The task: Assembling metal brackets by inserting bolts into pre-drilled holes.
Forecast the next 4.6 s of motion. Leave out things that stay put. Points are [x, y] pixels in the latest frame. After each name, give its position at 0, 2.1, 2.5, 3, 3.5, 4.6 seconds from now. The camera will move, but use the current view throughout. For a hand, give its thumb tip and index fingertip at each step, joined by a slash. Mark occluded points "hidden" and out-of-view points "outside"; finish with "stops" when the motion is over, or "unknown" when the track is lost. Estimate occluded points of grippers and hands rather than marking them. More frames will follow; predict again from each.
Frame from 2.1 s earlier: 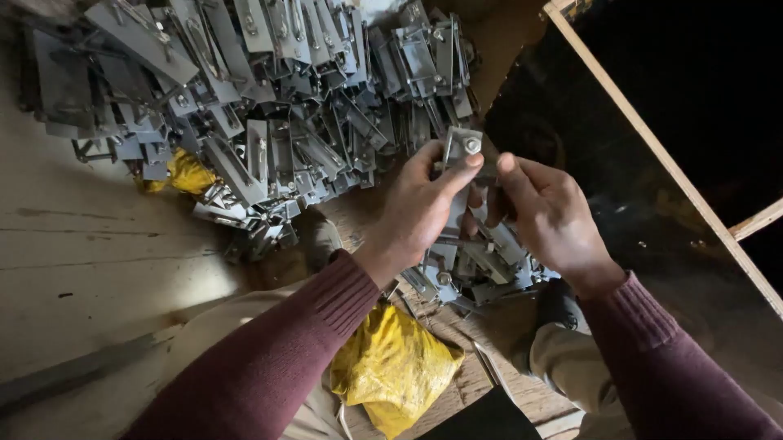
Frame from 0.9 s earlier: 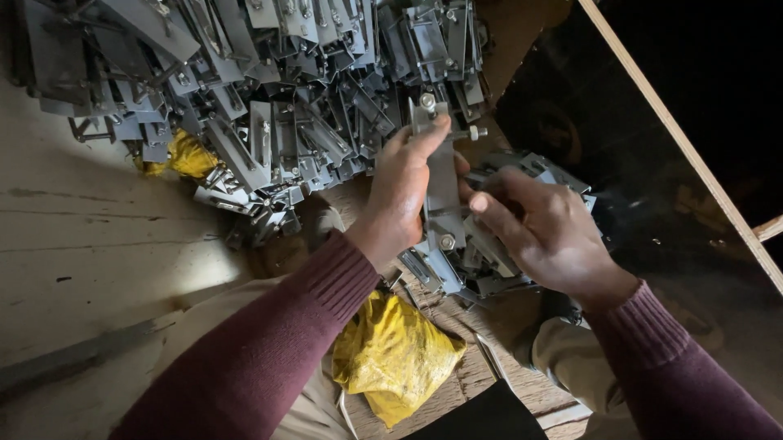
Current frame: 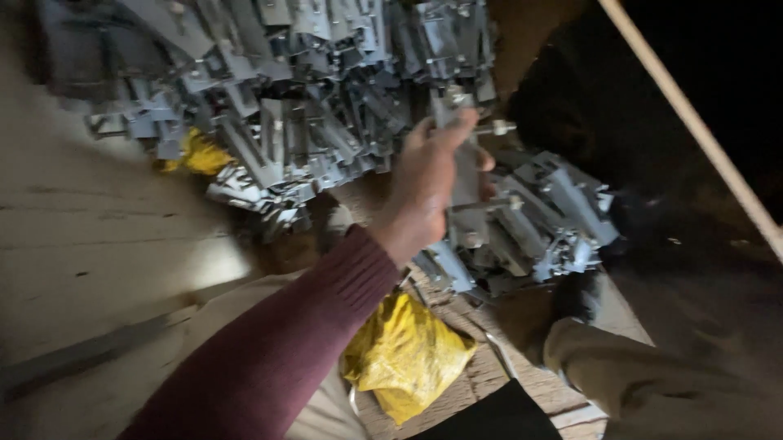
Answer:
left hand: [472, 105]/[473, 119] [483, 121]/[491, 133] [482, 114]/[491, 136] [479, 120]/[490, 138] [478, 118]/[476, 132] [472, 116]/[472, 124]
right hand: [689, 204]/[617, 150] outside/[767, 76] [626, 122]/[620, 97] [587, 110]/[589, 92] outside [502, 154]/[507, 135]

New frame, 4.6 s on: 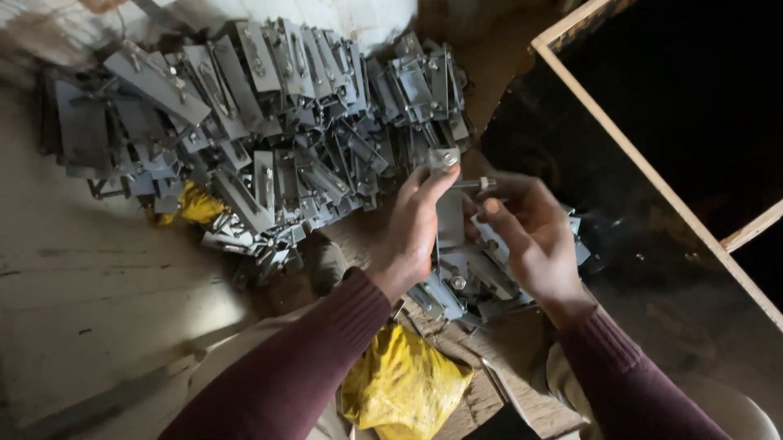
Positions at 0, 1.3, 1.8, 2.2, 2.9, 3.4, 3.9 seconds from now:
grey metal bracket with bolts: [449, 214] [465, 208] [468, 235] [464, 235] stops
left hand: [449, 164]/[449, 168] [500, 218]/[468, 193] [464, 163]/[473, 180] [460, 166]/[468, 180] [455, 172]/[460, 188] [461, 178]/[464, 198] [458, 173]/[459, 193]
right hand: [478, 197]/[481, 179] [500, 187]/[493, 187] [503, 182]/[489, 187] [506, 181]/[486, 193] [496, 193]/[483, 197] [499, 187]/[484, 224] [514, 182]/[485, 235]

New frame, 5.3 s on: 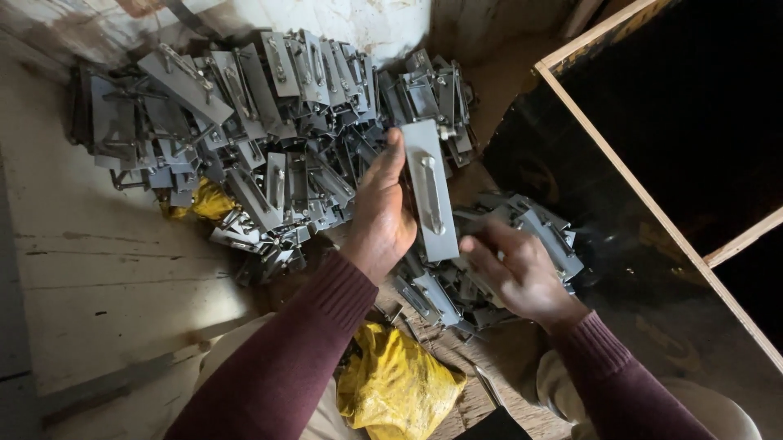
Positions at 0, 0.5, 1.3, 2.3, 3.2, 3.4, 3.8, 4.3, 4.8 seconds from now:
grey metal bracket with bolts: [429, 191] [439, 204] [438, 206] [455, 240] [442, 266] hidden hidden hidden hidden
left hand: [386, 131]/[408, 152] [405, 141]/[413, 166] [402, 143]/[421, 159] [435, 190]/[429, 217] [421, 250]/[425, 246] [424, 240]/[428, 235] [426, 203]/[437, 193] [429, 196]/[441, 190] [426, 193]/[444, 195]
right hand: [462, 240]/[463, 253] [459, 246]/[459, 267] [465, 235]/[477, 271] [448, 260]/[473, 219] [444, 280]/[452, 270] [445, 255]/[450, 261] [438, 164]/[448, 163] [415, 110]/[442, 105] [418, 114]/[446, 102]

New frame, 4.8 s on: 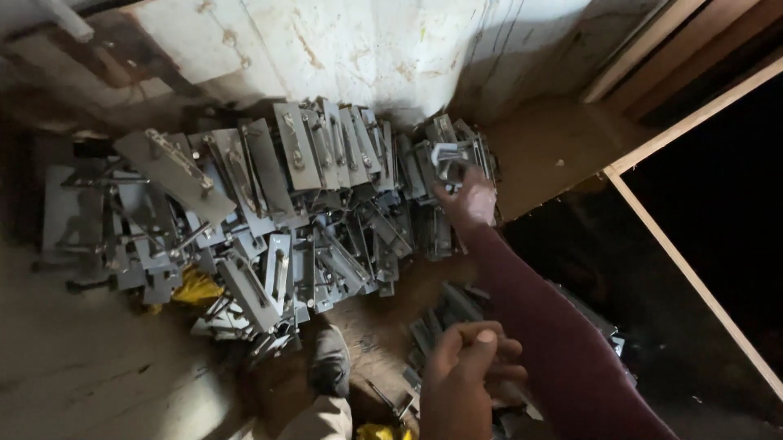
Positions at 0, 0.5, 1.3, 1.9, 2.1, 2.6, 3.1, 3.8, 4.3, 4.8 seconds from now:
grey metal bracket with bolts: [450, 166] [512, 187] outside outside [535, 433] [522, 430] [528, 432] [519, 427] [527, 430] [525, 433]
left hand: [483, 330]/[501, 329] [429, 284]/[428, 275] [520, 363]/[513, 343] [585, 384]/[518, 346] [562, 358]/[511, 325] [539, 354]/[510, 349] [550, 363]/[516, 355] [550, 363]/[511, 347] [558, 375]/[510, 346] [554, 375]/[506, 348]
right hand: [436, 181]/[467, 169] [522, 181]/[502, 174] [547, 408]/[534, 360] outside/[518, 408] [569, 401]/[577, 383] [562, 364]/[550, 382] [568, 370]/[557, 397] [548, 375]/[550, 364] [556, 370]/[551, 392] [542, 384]/[543, 371]

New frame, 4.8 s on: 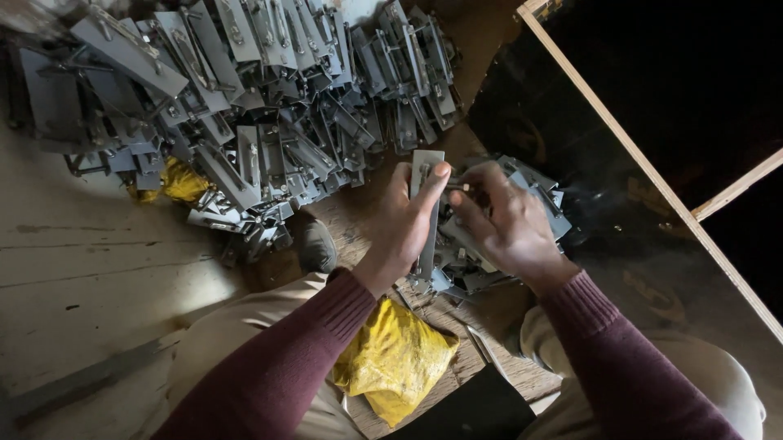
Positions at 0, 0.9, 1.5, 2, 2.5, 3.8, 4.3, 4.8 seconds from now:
grey metal bracket with bolts: [427, 214] [397, 192] [404, 195] [404, 193] [425, 208] [439, 230] stops
left hand: [451, 170]/[435, 180] [400, 125]/[385, 149] [416, 129]/[401, 144] [408, 130]/[413, 148] [402, 144]/[443, 177] [451, 171]/[464, 207] [456, 178]/[466, 208] [454, 174]/[460, 196]
right hand: [454, 192]/[464, 192] [437, 224]/[446, 213] [443, 212]/[464, 238] [440, 223]/[458, 233] [467, 176]/[472, 161] [462, 188]/[468, 200] [476, 182]/[470, 211] [474, 184]/[473, 202]

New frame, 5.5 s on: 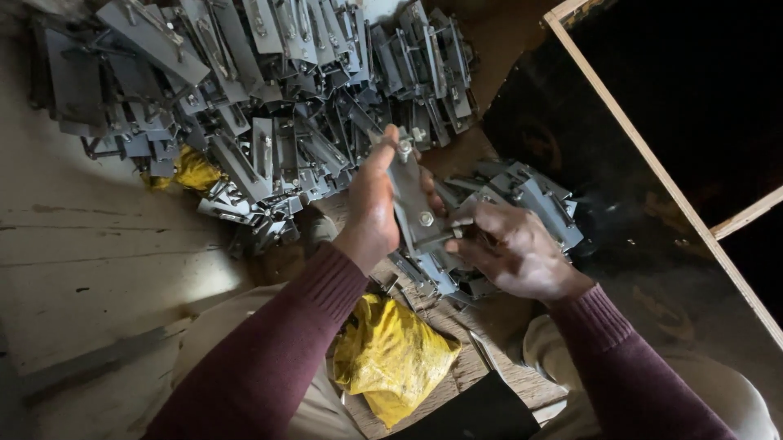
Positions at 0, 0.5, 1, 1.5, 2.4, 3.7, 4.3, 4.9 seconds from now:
grey metal bracket with bolts: [414, 196] [414, 196] [420, 199] [418, 197] [438, 204] [488, 220] [457, 185] [444, 206]
left hand: [392, 130]/[415, 157] [393, 129]/[419, 154] [401, 133]/[422, 160] [392, 132]/[419, 159] [437, 155]/[435, 163] [480, 204]/[469, 182] [442, 237]/[439, 217] [302, 150]/[324, 135]
right hand: [447, 243]/[453, 229] [452, 237]/[465, 243] [449, 242]/[457, 255] [437, 251]/[446, 246] [456, 205]/[452, 184] [460, 207]/[483, 180] [447, 187]/[457, 159] [450, 203]/[449, 196]

